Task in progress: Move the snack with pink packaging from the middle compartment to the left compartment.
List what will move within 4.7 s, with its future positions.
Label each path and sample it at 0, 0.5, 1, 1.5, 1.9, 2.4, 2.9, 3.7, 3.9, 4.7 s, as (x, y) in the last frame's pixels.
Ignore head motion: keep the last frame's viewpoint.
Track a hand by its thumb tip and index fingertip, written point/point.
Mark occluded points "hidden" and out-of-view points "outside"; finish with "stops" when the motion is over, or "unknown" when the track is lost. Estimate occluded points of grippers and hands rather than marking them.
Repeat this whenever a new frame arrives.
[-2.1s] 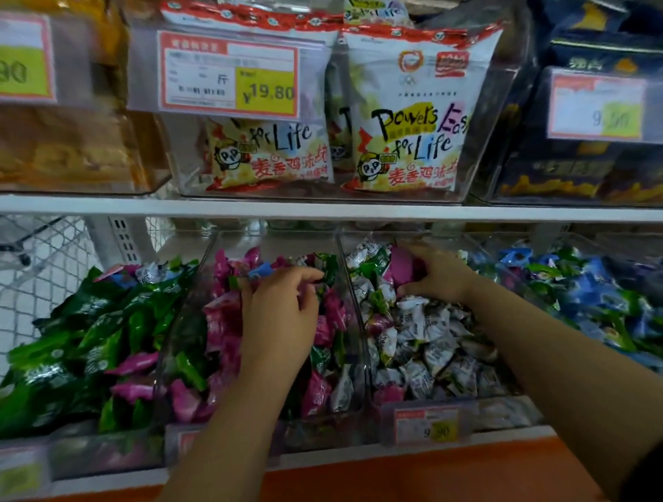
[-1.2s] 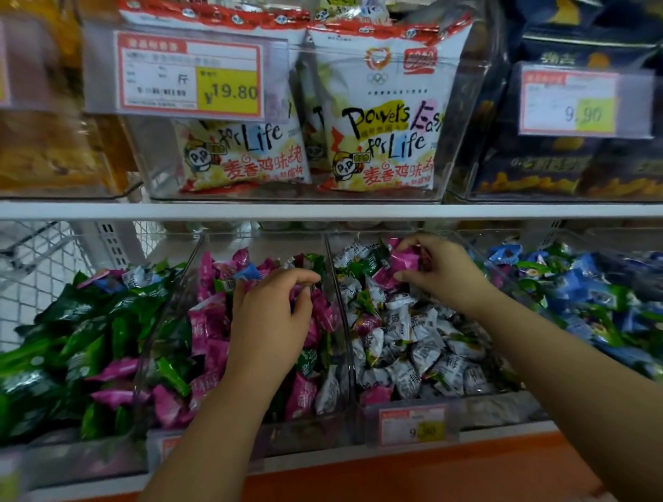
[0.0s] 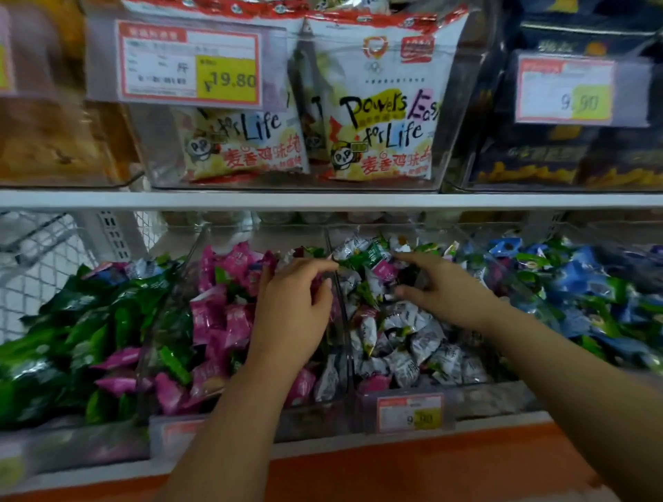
pink wrapped snack: (384, 270) (382, 274) (370, 271) (343, 260) (341, 261) (327, 310) (307, 259) hidden hidden hidden
pink wrapped snack: hidden hidden hidden hidden (454, 251) (334, 285) (287, 275) (271, 279) (225, 273) hidden
pink wrapped snack: (363, 314) (363, 314) (363, 314) (363, 314) (363, 314) (363, 314) (364, 301) (367, 277) (322, 250) hidden
left hand: (329, 277)/(339, 261) (344, 280)/(352, 269) (379, 273)/(371, 250) (360, 258)/(351, 243) (359, 267)/(350, 244) (342, 287)/(349, 276) (308, 267)/(312, 250) (291, 276)/(282, 240) (241, 277)/(230, 241) (258, 295)/(261, 259)
right hand: (394, 286)/(392, 249) (387, 271)/(383, 270) (382, 275)/(376, 272) (446, 259)/(438, 253) (462, 253)/(460, 237) (350, 281)/(347, 265) (378, 330)/(354, 291) (366, 279)/(372, 275) (330, 255)/(333, 250) (281, 287)/(271, 253)

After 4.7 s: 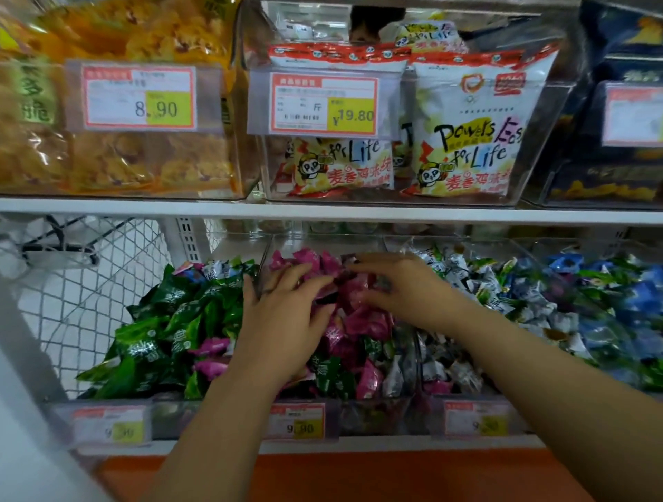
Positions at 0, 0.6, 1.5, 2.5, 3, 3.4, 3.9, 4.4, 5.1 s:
pink wrapped snack: (437, 387) (442, 383) (441, 341) hidden hidden hidden hidden hidden hidden
pink wrapped snack: hidden hidden hidden hidden (596, 355) (596, 355) (596, 355) (558, 354) (529, 358)
left hand: (333, 296)/(334, 263) (421, 325)/(428, 311) (387, 304)/(401, 291) (422, 311)/(435, 300) (503, 345)/(514, 315) (481, 342)/(493, 317) (451, 320)/(460, 315) (504, 363)/(519, 331) (487, 343)/(501, 339)
right hand: (352, 290)/(341, 259) (450, 367)/(434, 367) (431, 351)/(422, 338) (519, 341)/(499, 331) (522, 364)/(511, 346) (528, 323)/(533, 326) (518, 297)/(511, 301) (541, 376)/(519, 337) (539, 364)/(520, 331)

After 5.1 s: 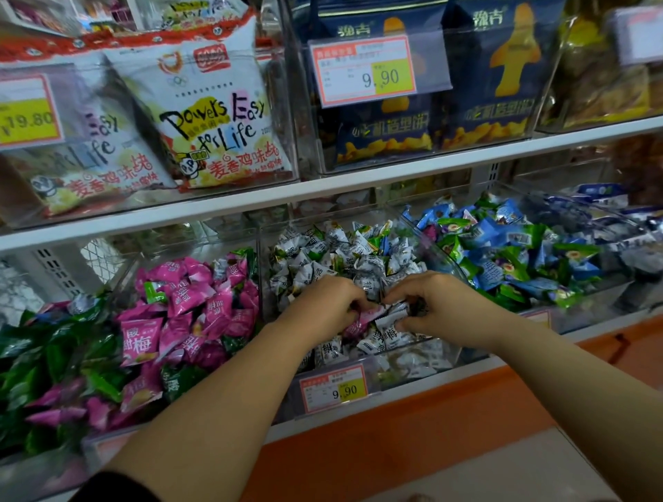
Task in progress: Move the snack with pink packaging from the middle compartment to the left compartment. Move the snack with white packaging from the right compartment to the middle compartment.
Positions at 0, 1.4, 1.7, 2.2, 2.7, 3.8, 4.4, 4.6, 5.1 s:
pink wrapped snack: (364, 320) (177, 287) (185, 274) stops
green wrapped snack: hidden hidden hidden (316, 263) (315, 260) (271, 263) stops
left hand: (356, 311)/(371, 303) (162, 286)/(177, 262) (190, 292)/(204, 268) (256, 280)/(268, 266) (254, 279)/(266, 264) (272, 275)/(267, 251) (273, 273)/(268, 249) (274, 272)/(267, 249) (268, 273)/(263, 249)
right hand: (390, 320)/(376, 293) (303, 309)/(294, 296) (330, 285)/(322, 266) (313, 298)/(306, 280) (320, 257)/(307, 240) (374, 262)/(368, 243) (344, 310)/(319, 296) (363, 264)/(346, 261) (340, 294)/(323, 254)

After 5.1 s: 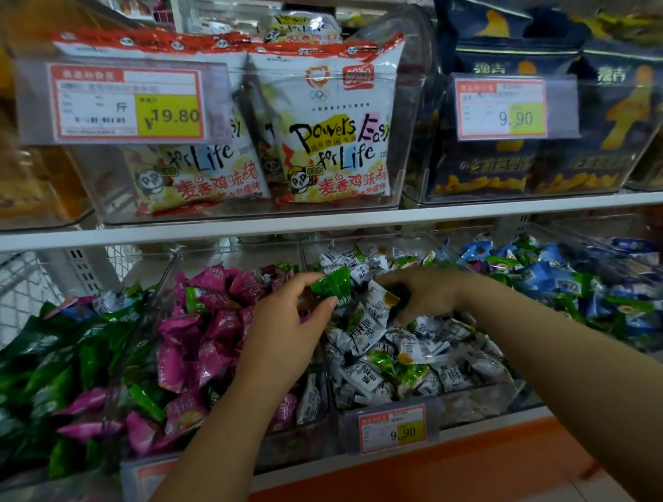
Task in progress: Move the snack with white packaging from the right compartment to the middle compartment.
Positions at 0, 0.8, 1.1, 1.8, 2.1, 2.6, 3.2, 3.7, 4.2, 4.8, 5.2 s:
green wrapped snack: (334, 285) (318, 281) (188, 323) (84, 338) hidden hidden hidden hidden hidden hidden hidden
green wrapped snack: (397, 283) (391, 284) (236, 328) hidden hidden hidden hidden hidden hidden hidden hidden
green wrapped snack: hidden hidden hidden hidden hidden (389, 299) (283, 302) (80, 317) (119, 318) stops
left hand: (334, 296)/(328, 270) (325, 294)/(318, 265) (192, 337)/(187, 298) (82, 349)/(93, 313) (229, 311)/(241, 286) (316, 309)/(324, 291) (286, 312)/(276, 276) (94, 336)/(73, 314) (248, 293)/(255, 276) (333, 294)/(337, 283) (335, 295)/(340, 286)
right hand: (390, 323)/(370, 278) (382, 292)/(382, 272) (232, 339)/(217, 322) (168, 349)/(137, 338) (328, 311)/(308, 300) (399, 299)/(395, 291) (303, 297)/(297, 299) (268, 331)/(257, 325) (335, 317)/(326, 308) (407, 278)/(405, 264) (430, 277)/(418, 265)

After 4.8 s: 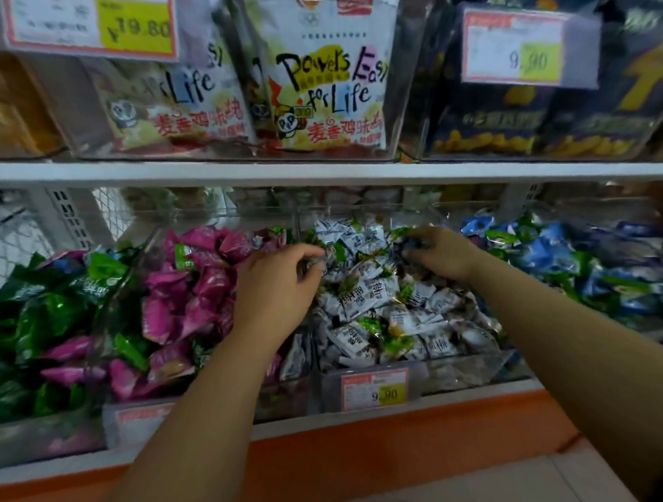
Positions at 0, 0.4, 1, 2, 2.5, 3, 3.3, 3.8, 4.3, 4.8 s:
blue and green wrapped snack: (410, 246) (413, 247) (480, 226) stops
left hand: (323, 257)/(328, 247) (324, 257)/(330, 249) (318, 259)/(325, 250) (316, 258)/(323, 251) (319, 263)/(326, 255) (319, 263)/(325, 251) (317, 271)/(319, 247) (319, 273)/(318, 244) (318, 272)/(316, 244) (317, 266)/(317, 243)
right hand: (401, 248)/(401, 234) (424, 247)/(413, 234) (493, 243)/(484, 224) (337, 336)/(316, 307) (382, 270)/(372, 261) (349, 258)/(344, 229) (330, 295)/(316, 261) (396, 281)/(388, 268) (328, 270)/(317, 254) (417, 252)/(414, 247)

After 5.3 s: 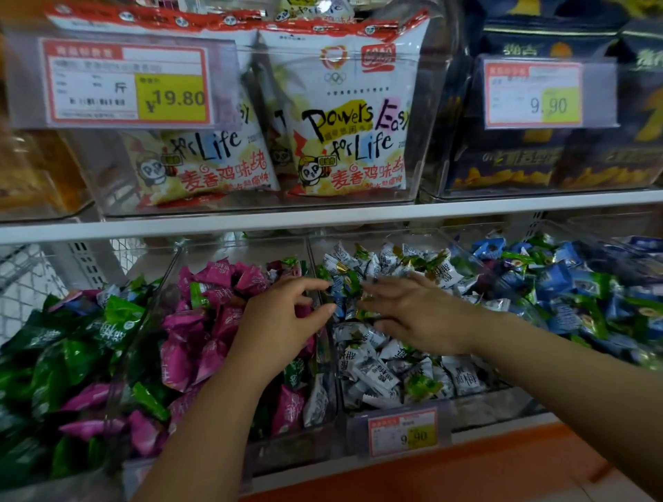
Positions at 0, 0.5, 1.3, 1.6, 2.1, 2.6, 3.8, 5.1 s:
blue and green wrapped snack: (337, 293) (337, 293) (341, 288) (386, 263) (536, 258) (535, 269) stops
left hand: (337, 302)/(335, 280) (335, 303)/(330, 273) (331, 305)/(327, 273) (324, 292)/(335, 274) (339, 298)/(343, 287) (328, 298)/(334, 280) (317, 305)/(332, 283) (503, 365)/(502, 348)
right hand: (371, 322)/(355, 299) (354, 303)/(345, 274) (352, 281)/(352, 284) (397, 263)/(409, 273) (544, 272)/(563, 246) (361, 291)/(347, 271) (385, 321)/(382, 326) (538, 343)/(522, 323)

